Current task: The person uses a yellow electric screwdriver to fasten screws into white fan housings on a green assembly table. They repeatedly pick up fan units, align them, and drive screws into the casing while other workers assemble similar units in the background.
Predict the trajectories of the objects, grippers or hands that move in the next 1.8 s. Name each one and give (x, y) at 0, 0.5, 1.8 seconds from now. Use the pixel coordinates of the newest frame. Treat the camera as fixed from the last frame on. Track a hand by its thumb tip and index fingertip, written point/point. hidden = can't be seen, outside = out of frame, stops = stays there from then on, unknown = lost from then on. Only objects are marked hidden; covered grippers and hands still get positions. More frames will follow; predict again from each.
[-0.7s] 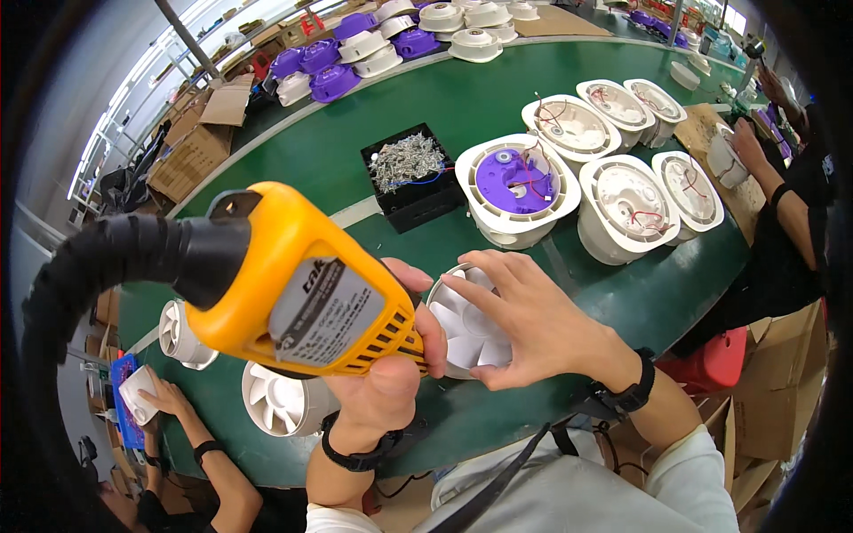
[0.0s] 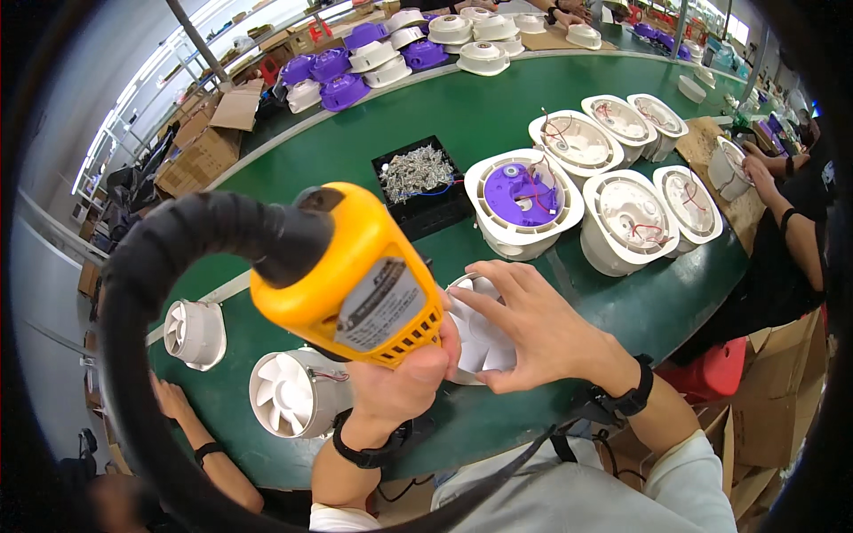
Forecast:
yellow electric screwdriver: (360, 286) (269, 271) (199, 335)
left hand: (420, 359)/(423, 283) (328, 336)/(350, 248) (190, 387)/(255, 272)
right hand: (490, 368)/(464, 293) (474, 364)/(482, 275) (421, 357)/(418, 340)

